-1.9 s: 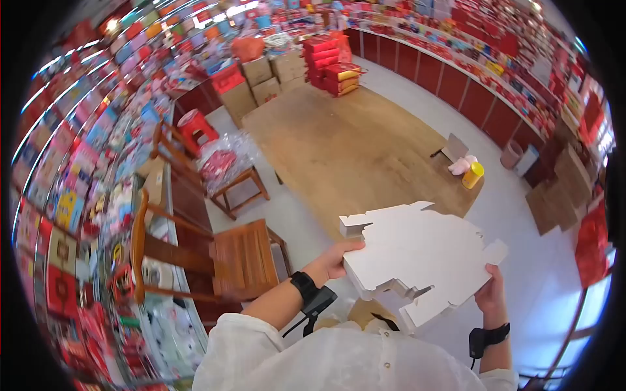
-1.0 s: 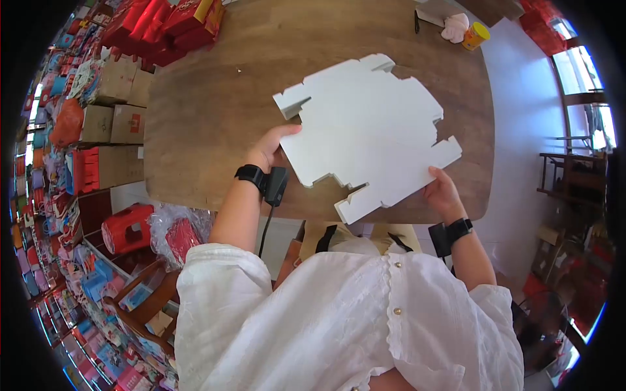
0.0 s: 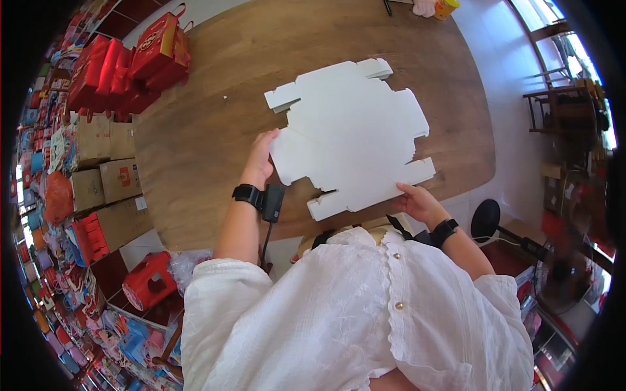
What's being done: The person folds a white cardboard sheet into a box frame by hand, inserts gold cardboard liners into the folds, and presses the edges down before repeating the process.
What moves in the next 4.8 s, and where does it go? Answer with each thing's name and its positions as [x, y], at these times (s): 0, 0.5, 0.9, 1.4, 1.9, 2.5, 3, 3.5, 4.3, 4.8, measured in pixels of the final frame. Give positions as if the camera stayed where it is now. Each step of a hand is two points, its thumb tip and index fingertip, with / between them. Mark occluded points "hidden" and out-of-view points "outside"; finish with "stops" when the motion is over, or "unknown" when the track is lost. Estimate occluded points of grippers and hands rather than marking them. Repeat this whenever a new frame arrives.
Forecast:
left hand: [274, 129]/[279, 130] [355, 177]/[355, 171] [382, 182]/[383, 178] [380, 181]/[383, 177] [382, 178]/[386, 174] [377, 179]/[381, 172] [377, 178]/[381, 170] [376, 176]/[379, 170] [375, 171]/[373, 175] [319, 110]/[311, 94]
right hand: [398, 183]/[392, 183] [413, 198]/[413, 201] [420, 182]/[421, 171] [424, 189]/[418, 179] [435, 171]/[429, 166] [431, 159]/[425, 156] [428, 164]/[422, 161] [427, 166]/[421, 164] [429, 163]/[423, 161] [405, 200]/[403, 197]

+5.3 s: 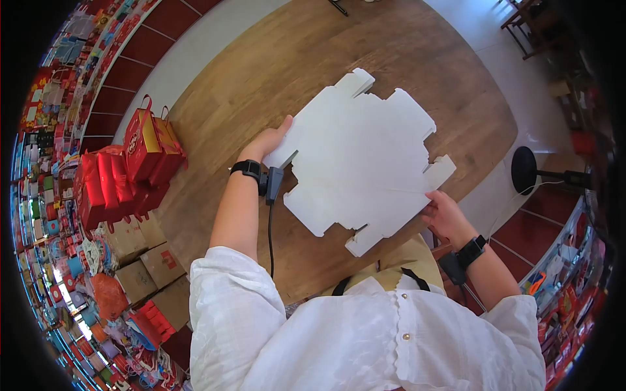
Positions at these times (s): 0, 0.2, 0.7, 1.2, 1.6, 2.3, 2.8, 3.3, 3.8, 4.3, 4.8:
stack of white cardboard box blanks: [360, 161] [358, 170] [350, 170] [394, 139] [394, 141] [402, 140] [418, 131] [420, 129] [422, 130] [429, 128] [427, 126]
thin rubber band: [377, 190] [377, 190] [377, 190] [377, 190] [430, 116] [450, 137] [462, 135] [462, 131] [456, 124] [462, 117] [479, 121]
left hand: [291, 118]/[285, 137] [288, 147]/[290, 161] [324, 221]/[339, 219] [433, 195]/[431, 191] [426, 195]/[425, 191] [434, 192]/[430, 189] [452, 177]/[448, 175] [455, 174]/[448, 171] [456, 173]/[451, 172] [461, 168]/[453, 167] [455, 171]/[449, 169]
right hand: [428, 192]/[424, 192] [430, 185]/[424, 187] [389, 176]/[384, 167] [455, 151]/[454, 146] [456, 155]/[457, 155] [467, 162]/[463, 166] [483, 165]/[476, 160] [493, 163]/[484, 158] [485, 160]/[479, 155] [494, 166]/[485, 155] [509, 162]/[507, 155]

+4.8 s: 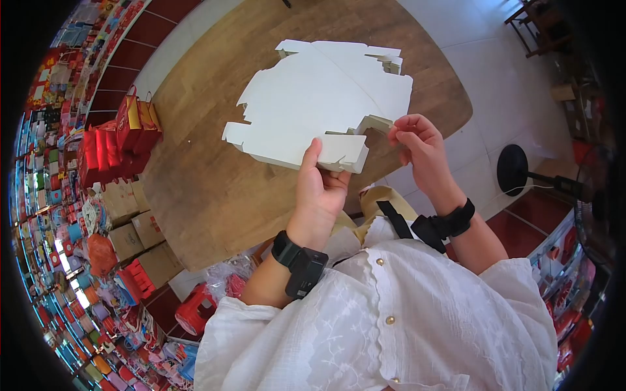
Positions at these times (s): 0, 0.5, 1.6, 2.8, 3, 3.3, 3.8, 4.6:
stack of white cardboard box blanks: [319, 101] [319, 101] [318, 101] [317, 101] [314, 104] [318, 105] [320, 94] [326, 116]
thin rubber band: [362, 90] [373, 93] [388, 108] [410, 89] [402, 86] [396, 88] [395, 101] [356, 22]
left hand: [315, 139]/[321, 139] [312, 136]/[318, 135] [314, 130]/[320, 131] [295, 147]/[306, 145] [288, 155]/[304, 152] [284, 153]/[299, 152] [271, 138]/[289, 137] [329, 176]/[340, 178]
right hand: [399, 132]/[396, 123] [404, 133]/[406, 127] [403, 143]/[404, 134] [424, 95]/[423, 88] [408, 82]/[408, 81] [402, 82]/[402, 84] [398, 95]/[396, 97] [419, 105]/[421, 96]

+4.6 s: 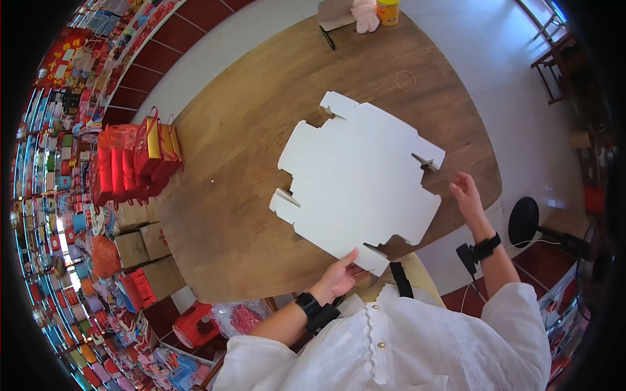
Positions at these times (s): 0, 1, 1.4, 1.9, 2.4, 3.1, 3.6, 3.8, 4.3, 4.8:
stack of white cardboard box blanks: [357, 181] [347, 191] [357, 190] stops
left hand: [355, 250]/[364, 250] [288, 214]/[284, 221] [299, 219]/[297, 226] [284, 246]/[289, 247] [202, 260]/[206, 256] [273, 187]/[259, 174] [270, 194]/[258, 183] [267, 194]/[258, 183] [272, 192]/[265, 176] [270, 215]/[270, 202]
right hand: [451, 184]/[454, 173] [406, 157]/[411, 145] [413, 152]/[416, 138] [469, 173]/[465, 163] unknown

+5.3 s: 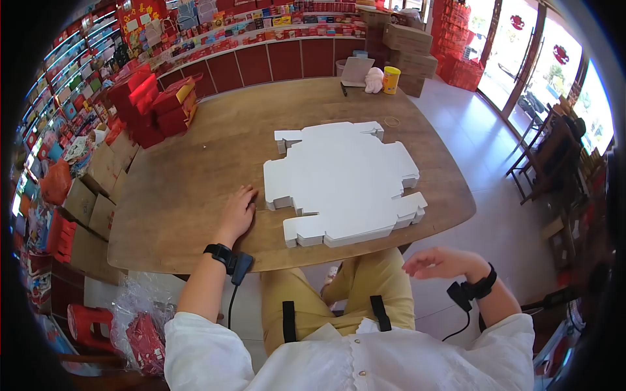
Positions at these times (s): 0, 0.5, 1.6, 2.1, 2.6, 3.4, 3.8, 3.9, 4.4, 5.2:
left hand: [252, 204]/[255, 192] [255, 199]/[256, 191] [335, 245]/[335, 211] [329, 220]/[332, 203] [322, 200]/[316, 195] [321, 200]/[314, 194] [330, 221]/[338, 209] [332, 228]/[340, 215] [332, 239]/[336, 222] [333, 231]/[343, 215]
right hand: [416, 274]/[406, 268] [415, 168]/[417, 159] [378, 245]/[374, 208] [383, 203]/[379, 202] [373, 192]/[380, 188] [373, 192]/[375, 183] [374, 189]/[371, 189] [376, 199]/[371, 196] [376, 206]/[376, 197] [387, 223]/[381, 208]

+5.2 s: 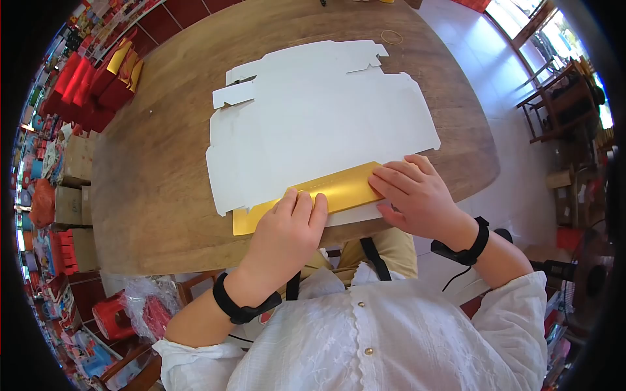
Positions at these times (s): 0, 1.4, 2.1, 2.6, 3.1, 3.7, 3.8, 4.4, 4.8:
white and gold cardboard sheet: [321, 137] [288, 108] [316, 149] [316, 132] [316, 136] [312, 134] [309, 135] [306, 135] [319, 129]
left hand: [306, 220]/[317, 197] [203, 36]/[236, 1] [299, 239]/[313, 210] [289, 195]/[274, 184] [298, 199]/[292, 192] [298, 206]/[300, 184] [309, 223]/[314, 200] [301, 210]/[309, 186] [298, 203]/[308, 180]
right hand: [384, 203]/[375, 184] [396, 145]/[380, 149] [390, 203]/[374, 186] [370, 176]/[383, 160] [377, 181]/[387, 170] [360, 170]/[378, 159] [360, 169]/[381, 160] [366, 168]/[379, 155] [383, 190]/[376, 174]

